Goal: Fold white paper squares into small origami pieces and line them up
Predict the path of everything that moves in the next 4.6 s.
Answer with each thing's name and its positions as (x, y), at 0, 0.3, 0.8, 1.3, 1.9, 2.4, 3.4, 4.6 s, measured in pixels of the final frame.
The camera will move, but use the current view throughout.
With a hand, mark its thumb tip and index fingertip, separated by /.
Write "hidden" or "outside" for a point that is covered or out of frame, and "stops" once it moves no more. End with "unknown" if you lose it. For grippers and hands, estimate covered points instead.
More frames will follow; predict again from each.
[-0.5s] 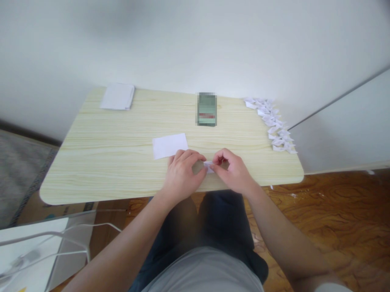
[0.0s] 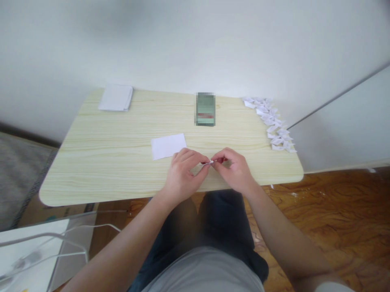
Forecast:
left hand: (207, 165)/(209, 165) (205, 169)/(209, 171) (202, 167)/(201, 168) (202, 165)/(200, 168) (202, 165)/(200, 167) (202, 164)/(200, 167) (200, 164)/(204, 165) (201, 164)/(204, 162)
right hand: (215, 162)/(212, 162) (216, 168)/(212, 166) (214, 166)/(214, 169) (213, 166)/(216, 170) (210, 164)/(214, 168) (210, 163)/(214, 167) (212, 166)/(213, 166) (210, 164)/(209, 163)

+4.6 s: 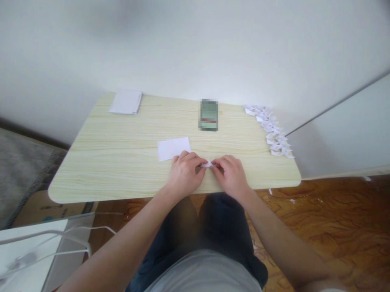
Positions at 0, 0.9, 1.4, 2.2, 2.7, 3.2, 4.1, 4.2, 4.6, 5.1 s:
small folded white origami piece: (208, 165) (208, 116) (207, 124) (207, 127) (205, 129) (205, 129) (207, 124) (209, 124) (207, 121) (209, 120)
left hand: (204, 166)/(207, 165) (210, 117)/(206, 114) (207, 123)/(209, 122) (206, 129)/(207, 129) (204, 130)/(205, 132) (203, 132)/(205, 135) (201, 121)/(203, 123) (203, 121)/(204, 123) (204, 119)/(204, 120) (206, 117)/(204, 118)
right hand: (213, 166)/(212, 166) (210, 115)/(209, 115) (211, 121)/(210, 121) (208, 127)/(209, 127) (208, 129)/(206, 129) (208, 131)/(206, 131) (211, 127)/(211, 125) (208, 129)/(208, 125) (207, 127)/(209, 126) (209, 122)/(212, 120)

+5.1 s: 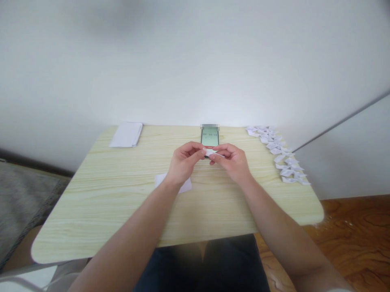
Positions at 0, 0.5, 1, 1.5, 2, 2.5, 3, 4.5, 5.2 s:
small folded white origami piece: (210, 152) (210, 154) (210, 155) (212, 154) (217, 156) (243, 146) (263, 138) hidden hidden
left hand: (207, 151)/(205, 151) (209, 154)/(207, 157) (208, 154)/(204, 161) (207, 152)/(207, 160) (209, 156)/(216, 154) (216, 165)/(220, 160) (212, 160)/(216, 158) (177, 169)/(176, 171) (176, 169)/(176, 171)
right hand: (211, 156)/(214, 152) (210, 157)/(211, 160) (214, 157)/(214, 161) (218, 156)/(218, 159) (224, 156)/(226, 157) (246, 145)/(247, 145) (262, 132)/(266, 132) (172, 183)/(179, 170) (175, 182)/(181, 173)

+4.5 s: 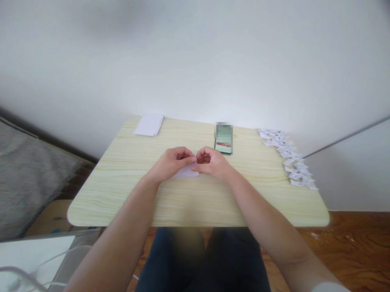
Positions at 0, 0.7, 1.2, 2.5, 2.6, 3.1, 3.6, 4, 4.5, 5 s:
white paper sheet: (186, 169) (186, 170) (174, 147) (276, 62) (282, 62) (285, 84) (273, 85) (269, 92) (276, 87) (272, 92)
left hand: (197, 159)/(193, 161) (195, 159)/(194, 160) (161, 142)/(160, 142) (263, 83)/(251, 87) (264, 81)/(253, 89) (254, 87)/(246, 97) (246, 87)/(239, 95) (258, 94)/(253, 105) (261, 94)/(261, 107) (259, 97)/(262, 105)
right hand: (192, 170)/(197, 160) (194, 169)/(199, 162) (203, 160)/(205, 157) (273, 86)/(275, 75) (273, 85)/(278, 76) (279, 90)/(268, 101) (275, 116)/(275, 107) (262, 103)/(261, 102) (267, 95)/(270, 93) (265, 95)/(266, 96)

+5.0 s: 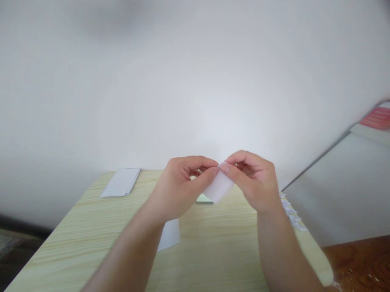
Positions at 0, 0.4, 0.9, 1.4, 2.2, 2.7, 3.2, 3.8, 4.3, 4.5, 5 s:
white paper sheet: (218, 184) (220, 181) (226, 166) (226, 167) (228, 165) (229, 167) (228, 167) (227, 164) (224, 164) (219, 162) (217, 163)
left hand: (219, 169)/(224, 171) (219, 168)/(222, 167) (224, 166)/(223, 167) (224, 166)/(224, 169) (219, 162)/(219, 169) (219, 160)/(220, 171) (217, 157)/(216, 175) (226, 165)/(217, 179) (220, 164)/(209, 177) (212, 158)/(210, 161) (208, 157)/(206, 158)
right hand: (223, 167)/(225, 166) (226, 164)/(228, 164) (241, 154)/(245, 154) (240, 155)/(244, 156) (241, 154)/(246, 158) (238, 154)/(237, 159) (236, 153)/(237, 169) (235, 151)/(239, 175) (236, 153)/(238, 170) (234, 157)/(234, 175) (207, 176)/(208, 179)

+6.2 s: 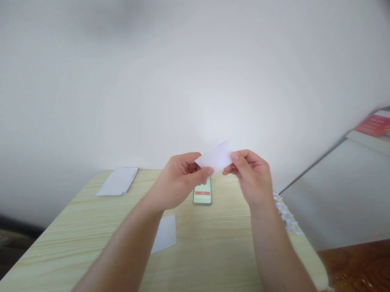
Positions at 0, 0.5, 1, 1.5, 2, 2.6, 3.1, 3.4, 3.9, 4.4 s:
white paper sheet: (216, 157) (214, 178) (213, 166) (216, 171) (215, 160) (217, 165) (213, 177) (213, 177) (220, 166) (220, 167)
left hand: (215, 169)/(210, 175) (212, 170)/(209, 178) (211, 161)/(208, 166) (205, 167)/(212, 167) (206, 166)/(214, 162) (214, 173)/(217, 159) (215, 164)/(213, 171) (212, 162)/(211, 171) (214, 164)/(214, 165) (216, 165)/(220, 167)
right hand: (231, 155)/(230, 162) (222, 169)/(225, 176) (221, 168)/(221, 163) (227, 167)/(224, 164) (225, 162)/(227, 160) (223, 166)/(226, 158) (218, 176)/(221, 165) (222, 174)/(224, 164) (226, 165)/(229, 162) (225, 164)/(225, 163)

